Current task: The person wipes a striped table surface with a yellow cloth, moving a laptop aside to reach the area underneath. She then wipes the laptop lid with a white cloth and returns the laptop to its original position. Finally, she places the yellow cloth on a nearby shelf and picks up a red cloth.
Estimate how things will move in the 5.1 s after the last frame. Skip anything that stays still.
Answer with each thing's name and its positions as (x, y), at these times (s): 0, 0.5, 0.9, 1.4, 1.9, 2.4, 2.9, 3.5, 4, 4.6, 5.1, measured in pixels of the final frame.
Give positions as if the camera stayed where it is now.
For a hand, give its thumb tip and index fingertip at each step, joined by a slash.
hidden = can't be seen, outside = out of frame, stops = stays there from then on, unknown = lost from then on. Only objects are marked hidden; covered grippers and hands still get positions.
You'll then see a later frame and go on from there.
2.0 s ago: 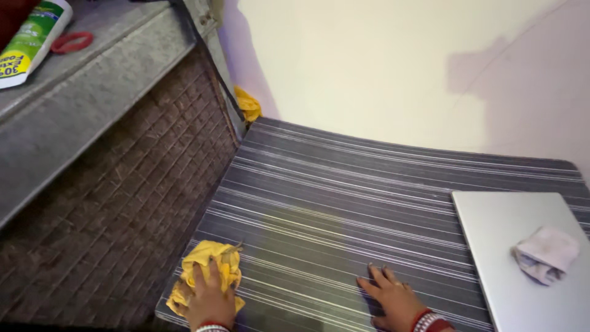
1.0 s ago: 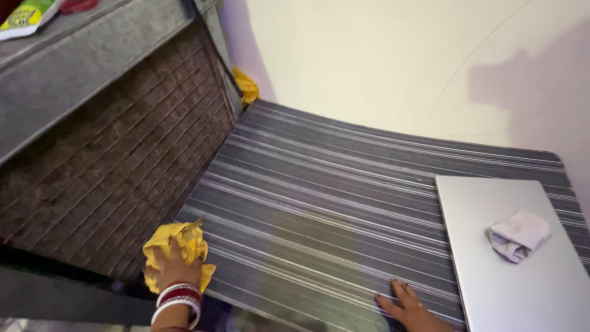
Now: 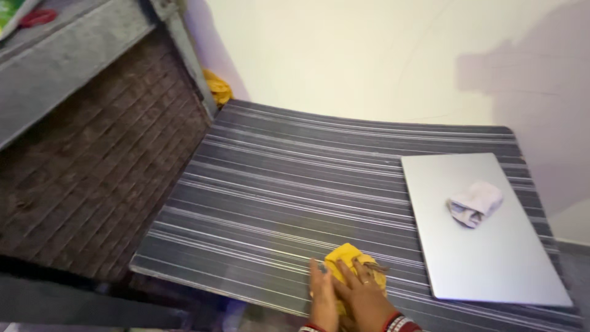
yellow cloth: (351, 272) (417, 312) (488, 330) (425, 290) (392, 268) (351, 257) (310, 220) (250, 182) (158, 84) outside (38, 6)
left hand: (328, 276)/(316, 262) (341, 271)/(334, 267) (344, 270)/(340, 269) (346, 279)/(334, 261) (319, 286)/(310, 265) (341, 263)/(327, 241) (295, 230)/(300, 205) (261, 187)/(264, 172) (174, 114)/(173, 79) (73, 27)/outside (109, 49)/(80, 12)
right hand: (341, 318)/(329, 275) outside/(406, 329) outside (429, 314)/(421, 282) (381, 293)/(376, 250) (357, 273)/(345, 242) (337, 197)/(341, 192) (272, 189)/(260, 171) (208, 91)/(187, 107) (102, 12)/(88, 8) (116, 48)/(93, 22)

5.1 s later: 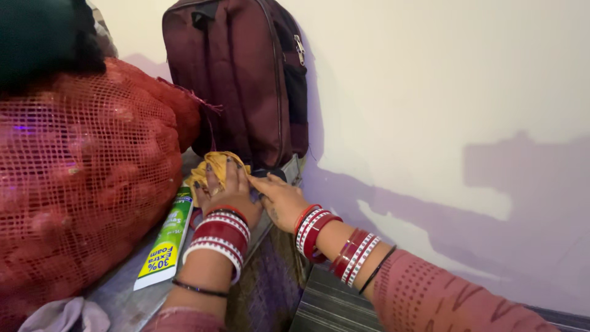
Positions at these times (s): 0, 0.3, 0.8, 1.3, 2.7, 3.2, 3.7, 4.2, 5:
yellow cloth: (218, 172) (211, 158) (220, 143) stops
left hand: (259, 200)/(239, 164) (252, 182)/(231, 150) (277, 218)/(262, 184) outside outside unknown
right hand: (265, 200)/(250, 175) (269, 205)/(253, 177) (305, 253)/(281, 218) outside unknown

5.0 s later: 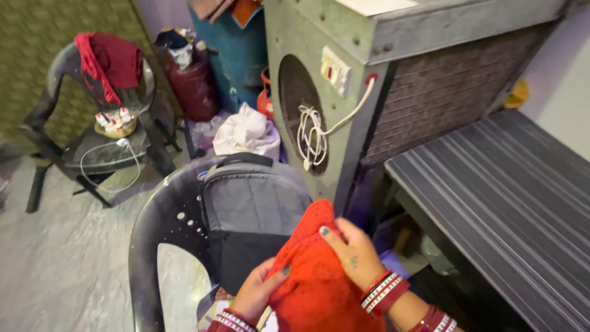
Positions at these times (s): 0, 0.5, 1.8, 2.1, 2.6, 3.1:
red patterned cloth: (315, 275) (350, 254) (535, 242) outside outside (589, 227)
left hand: (285, 272)/(293, 262) (366, 220)/(358, 199) (506, 167)/(501, 166) (545, 138)/(526, 136) (528, 167)/(518, 157) (496, 196)/(488, 185)
right hand: (320, 229)/(327, 231) (386, 247)/(385, 228) outside outside outside outside

